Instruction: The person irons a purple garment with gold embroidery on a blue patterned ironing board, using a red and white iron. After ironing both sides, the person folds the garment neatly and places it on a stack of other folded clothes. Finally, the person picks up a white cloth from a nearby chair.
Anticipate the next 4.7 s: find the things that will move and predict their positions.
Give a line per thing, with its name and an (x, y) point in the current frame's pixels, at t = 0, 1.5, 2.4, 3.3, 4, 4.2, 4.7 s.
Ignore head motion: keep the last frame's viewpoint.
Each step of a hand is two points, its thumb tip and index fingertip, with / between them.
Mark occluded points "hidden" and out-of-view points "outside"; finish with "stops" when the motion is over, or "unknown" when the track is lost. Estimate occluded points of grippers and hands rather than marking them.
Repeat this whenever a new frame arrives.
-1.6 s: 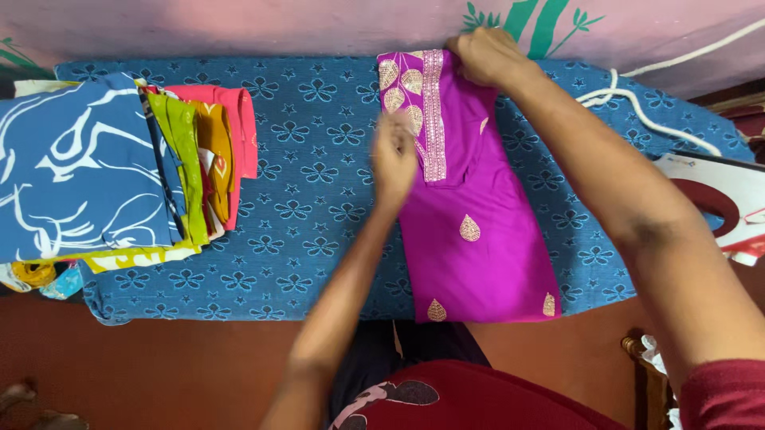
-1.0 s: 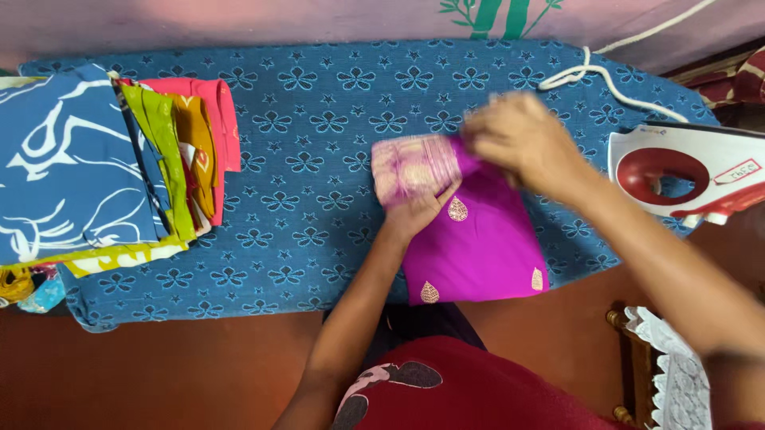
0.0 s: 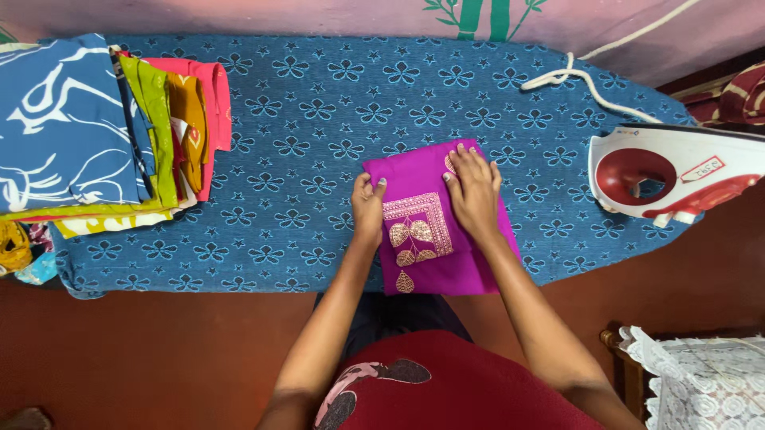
purple garment with gold embroidery: (440, 220) (438, 193) (435, 224) (434, 221) (437, 215) (440, 201) (422, 163)
left hand: (384, 179)/(374, 171) (375, 163)/(418, 167) (382, 194)/(372, 183) (409, 198)/(393, 166) (394, 182)/(382, 168) (397, 152)/(394, 142) (367, 163)/(398, 172)
right hand: (448, 175)/(453, 147) (463, 134)/(467, 117) (490, 186)/(495, 182) (511, 157)/(513, 166) (449, 185)/(454, 151) (455, 152)/(454, 132) (438, 95)/(446, 72)

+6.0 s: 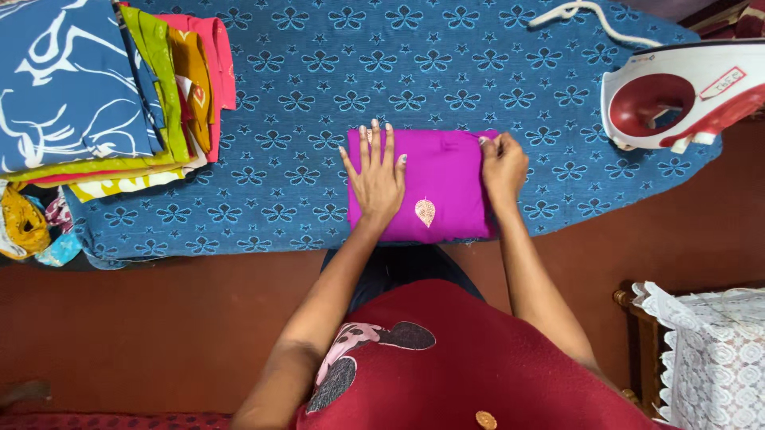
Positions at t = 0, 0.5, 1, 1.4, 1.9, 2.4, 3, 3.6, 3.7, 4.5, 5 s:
purple garment with gold embroidery: (424, 185) (425, 188) (426, 186) (425, 188) (424, 193) (419, 197) (268, 192) outside outside outside outside
left hand: (403, 157)/(386, 127) (400, 160)/(383, 131) (411, 199)/(402, 164) (410, 201)/(402, 167) (401, 198)/(375, 164) (387, 183)/(381, 161) (239, 174)/(230, 114) outside outside outside (21, 71)/outside
right hand: (485, 138)/(493, 154) (497, 122)/(498, 143) (465, 227)/(477, 229) (486, 242)/(493, 243) (454, 166)/(472, 136) (475, 125)/(483, 105) (366, 111)/(323, 126) (85, 25)/(91, 20) (60, 15)/(79, 24) (18, 36)/outside (36, 80)/(19, 31)

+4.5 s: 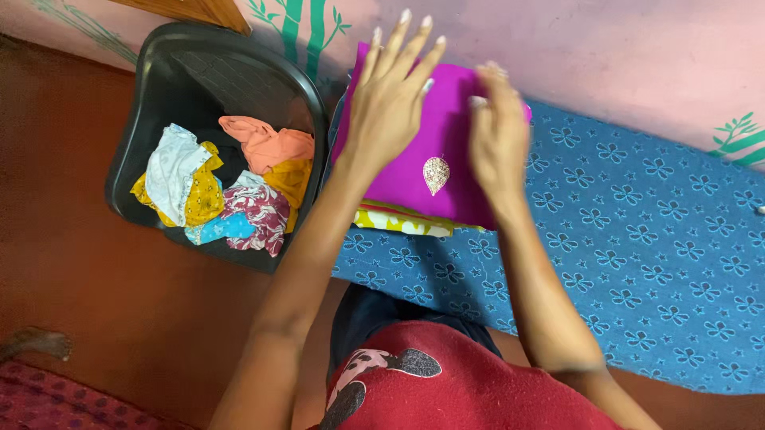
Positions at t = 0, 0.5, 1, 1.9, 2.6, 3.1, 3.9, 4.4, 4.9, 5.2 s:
purple garment with gold embroidery: (436, 137) (420, 155) (412, 141) (459, 131) stops
white patterned cloth: (173, 168) (173, 168) (173, 168) (173, 168) (173, 168) (173, 168) (219, 177) (124, 232) (185, 193) (161, 205)
left hand: (425, 83)/(435, 41) (417, 108)/(405, 69) (390, 138)/(387, 100) (288, 213)/(288, 201) (279, 224)/(278, 219) (268, 228)/(267, 219) (224, 212)/(220, 206) (121, 212)/(162, 201) (152, 170)/(206, 160) (133, 233)/(198, 189)
right hand: (482, 104)/(488, 72) (423, 119)/(438, 80) (404, 138)/(413, 92) (291, 206)/(290, 198) (290, 217)/(293, 218) (298, 203)/(300, 197) (237, 170)/(235, 174) (198, 277)/(198, 281) (203, 230)/(222, 167) (193, 245)/(220, 176)

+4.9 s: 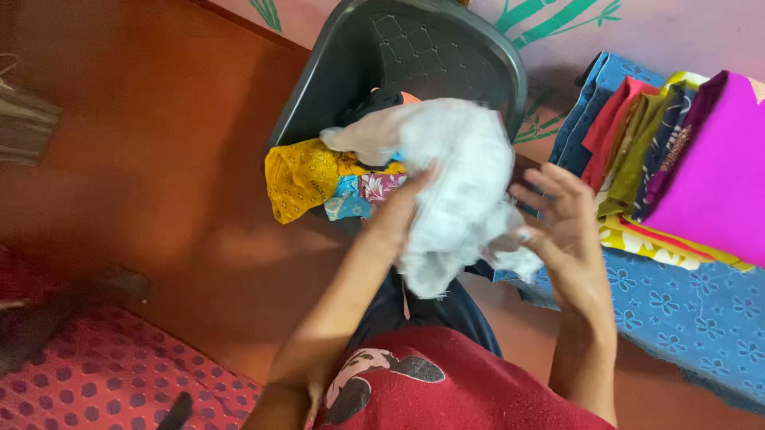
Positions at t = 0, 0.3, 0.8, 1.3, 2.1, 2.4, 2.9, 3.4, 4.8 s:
white patterned cloth: (454, 191) (506, 211) (685, 388) outside outside outside outside (712, 331) outside
left hand: (436, 165)/(462, 157) (489, 239)/(510, 194) (731, 393)/(666, 343) outside outside outside (734, 274)/(753, 265) (694, 388)/(707, 388) outside
right hand: (518, 238)/(547, 176) (506, 252)/(550, 186) (720, 404)/(727, 372) outside outside outside outside (758, 393)/(740, 373) outside

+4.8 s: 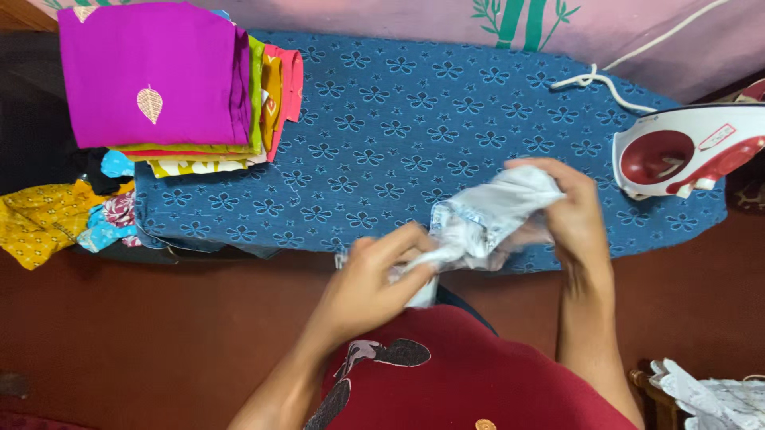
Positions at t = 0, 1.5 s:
white patterned cloth: (484, 225) (339, 181)
left hand: (434, 263)/(429, 250) (118, 137)/(55, 119)
right hand: (526, 188)/(513, 164) (638, 174)/(630, 165)

